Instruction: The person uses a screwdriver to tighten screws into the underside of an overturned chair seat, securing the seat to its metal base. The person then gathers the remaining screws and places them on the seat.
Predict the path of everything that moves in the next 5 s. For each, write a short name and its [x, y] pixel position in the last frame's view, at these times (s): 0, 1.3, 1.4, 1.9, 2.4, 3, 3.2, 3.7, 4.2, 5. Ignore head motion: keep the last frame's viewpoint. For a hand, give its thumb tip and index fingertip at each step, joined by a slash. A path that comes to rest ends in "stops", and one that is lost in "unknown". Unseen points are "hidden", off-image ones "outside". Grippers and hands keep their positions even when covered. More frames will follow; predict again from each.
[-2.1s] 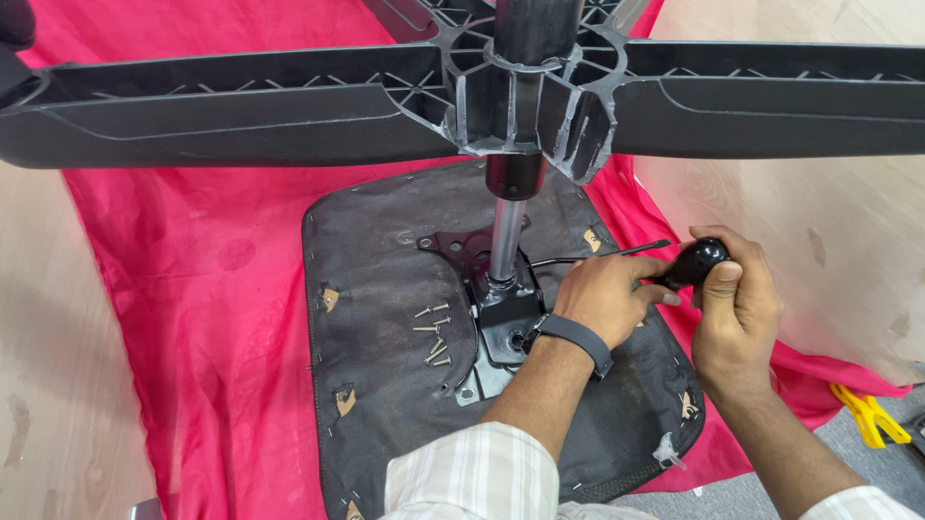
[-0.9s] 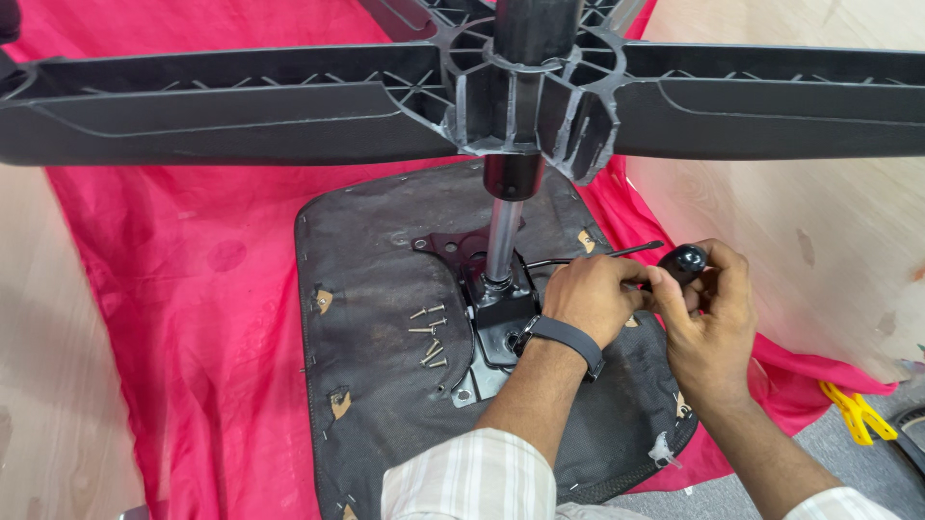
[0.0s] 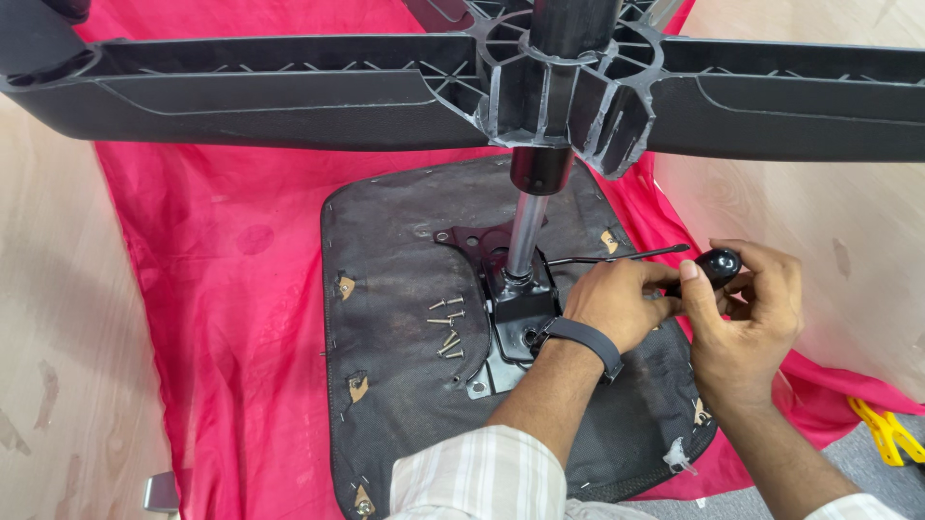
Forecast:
black-handled screwdriver: [708, 270] [706, 261] [710, 253] [694, 251] [694, 253] [702, 251] [700, 251] [698, 259] [701, 259] [718, 260]
left hand: [687, 305]/[679, 277] [678, 281]/[684, 253] [691, 296]/[688, 256] [676, 279]/[664, 271] [693, 288]/[679, 268] [690, 294]/[682, 276] [679, 288]/[670, 263] [689, 294]/[690, 254] [697, 295]/[691, 268] [704, 302]/[697, 268]
right hand: [690, 262]/[720, 250] [671, 270]/[725, 215] [684, 265]/[749, 225] [666, 268]/[693, 233] [692, 265]/[706, 227] [703, 258]/[714, 220] [691, 264]/[707, 228] [687, 275]/[716, 220] [684, 273]/[720, 226] [700, 270]/[748, 222]

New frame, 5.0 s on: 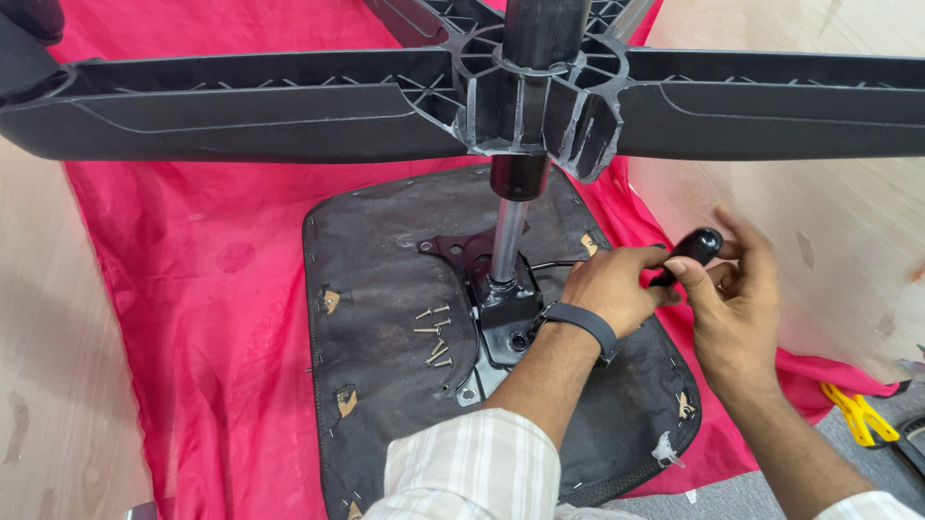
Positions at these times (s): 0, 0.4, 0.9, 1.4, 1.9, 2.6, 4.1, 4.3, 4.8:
black-handled screwdriver: [691, 253] [702, 270] [682, 266] [684, 261] [687, 255] [674, 244] [680, 259] [680, 250] [684, 257]
left hand: [681, 294]/[673, 262] [679, 300]/[665, 277] [673, 298]/[661, 273] [674, 295]/[673, 263] [668, 287]/[668, 252] [661, 277]/[656, 236] [664, 286]/[653, 267] stops
right hand: [674, 263]/[717, 216] [671, 262]/[710, 247] [691, 258]/[692, 230] [697, 260]/[710, 228] [669, 263]/[730, 221] [679, 252]/[706, 207] [658, 265]/[686, 221] [693, 261]/[727, 202] [657, 262]/[702, 211]

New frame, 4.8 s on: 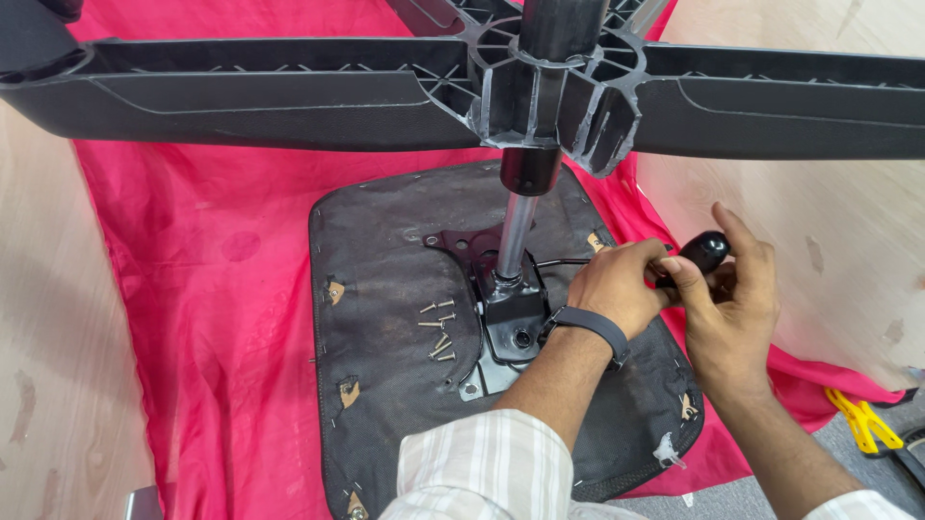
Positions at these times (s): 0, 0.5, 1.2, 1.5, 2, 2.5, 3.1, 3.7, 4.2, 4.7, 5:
black-handled screwdriver: [697, 257] [672, 256] [695, 260] [698, 249] [702, 250] [695, 247] [695, 249] [688, 243] [700, 253] [704, 254] [687, 246]
left hand: [676, 292]/[666, 264] [671, 289]/[656, 262] [675, 291]/[670, 263] [675, 289]/[688, 268] [687, 288]/[689, 266] [687, 288]/[681, 253] [684, 286]/[684, 266] [681, 282]/[675, 250] [682, 288]/[666, 263] [680, 285]/[675, 263] [675, 279]/[679, 243]
right hand: [669, 262]/[717, 211] [660, 274]/[687, 236] [671, 272]/[711, 228] [701, 260]/[726, 214] [708, 256]/[727, 218] [695, 258]/[733, 218] [683, 261]/[732, 217] [678, 262]/[722, 217] [669, 263]/[710, 225] [674, 253]/[715, 228] [673, 254]/[731, 215]

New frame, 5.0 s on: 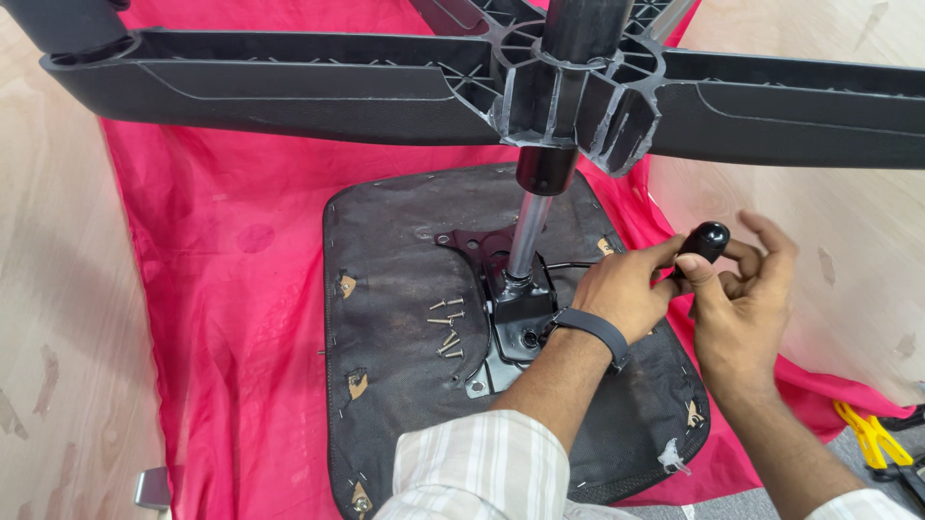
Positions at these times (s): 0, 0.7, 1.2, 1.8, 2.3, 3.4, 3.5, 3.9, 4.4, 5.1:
black-handled screwdriver: [698, 248] [699, 251] [707, 255] [707, 263] [709, 262] [710, 260] [709, 262] [702, 264] [707, 271] [717, 266]
left hand: [686, 280]/[691, 245] [683, 288]/[682, 270] [689, 295]/[683, 268] [679, 290]/[674, 267] [690, 286]/[685, 268] [696, 294]/[685, 275] [699, 297]/[683, 275] [689, 300]/[680, 270] [686, 298]/[685, 277] [690, 299]/[685, 277]
right hand: [685, 255]/[744, 218] [698, 260]/[734, 234] [694, 266]/[744, 232] [673, 270]/[728, 227] [685, 275]/[733, 235] [705, 268]/[736, 228] [710, 274]/[739, 229] [697, 275]/[724, 231] [678, 276]/[722, 250] [682, 272]/[735, 234]

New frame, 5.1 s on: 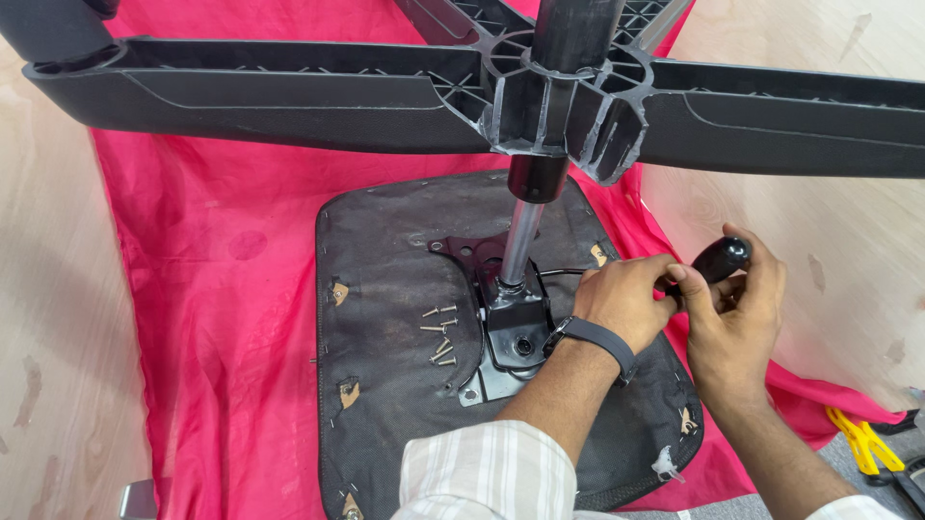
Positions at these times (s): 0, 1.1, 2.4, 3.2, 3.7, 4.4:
black-handled screwdriver: [711, 264] [699, 246] [713, 253] [722, 254] [711, 254] [711, 253]
left hand: [685, 297]/[681, 275] [683, 286]/[675, 259] [696, 285]/[698, 253] [704, 293]/[685, 267] [702, 284]/[686, 257] [686, 285]/[681, 253]
right hand: [677, 271]/[729, 233] [691, 255]/[718, 213] [735, 263]/[739, 233] [711, 267]/[729, 235] [687, 271]/[722, 241] [674, 271]/[707, 243]

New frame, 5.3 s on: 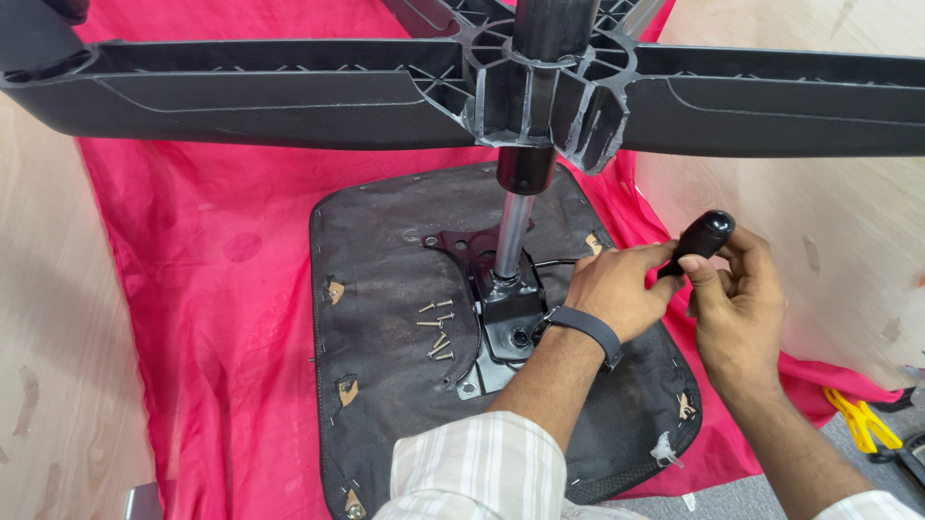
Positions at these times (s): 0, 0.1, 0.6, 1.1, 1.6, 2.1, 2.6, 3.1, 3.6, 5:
black-handled screwdriver: [697, 243] [693, 242] [682, 247] [687, 254] [708, 253] [704, 244] [700, 242] [694, 238] [691, 243] [672, 248]
left hand: [685, 279]/[686, 243] [680, 278]/[675, 251] [670, 287]/[664, 247] [677, 288]/[672, 263] [680, 288]/[684, 261] [681, 282]/[689, 256] [682, 287]/[684, 245] [675, 278]/[668, 254] [675, 281]/[659, 260] [667, 279]/[659, 255]
right hand: [684, 260]/[711, 228] [687, 257]/[704, 227] [681, 262]/[699, 231] [666, 268]/[717, 237] [675, 263]/[728, 230] [687, 258]/[731, 228] [685, 251]/[735, 221] [697, 247]/[718, 218] [679, 257]/[726, 219] [668, 265]/[691, 230]

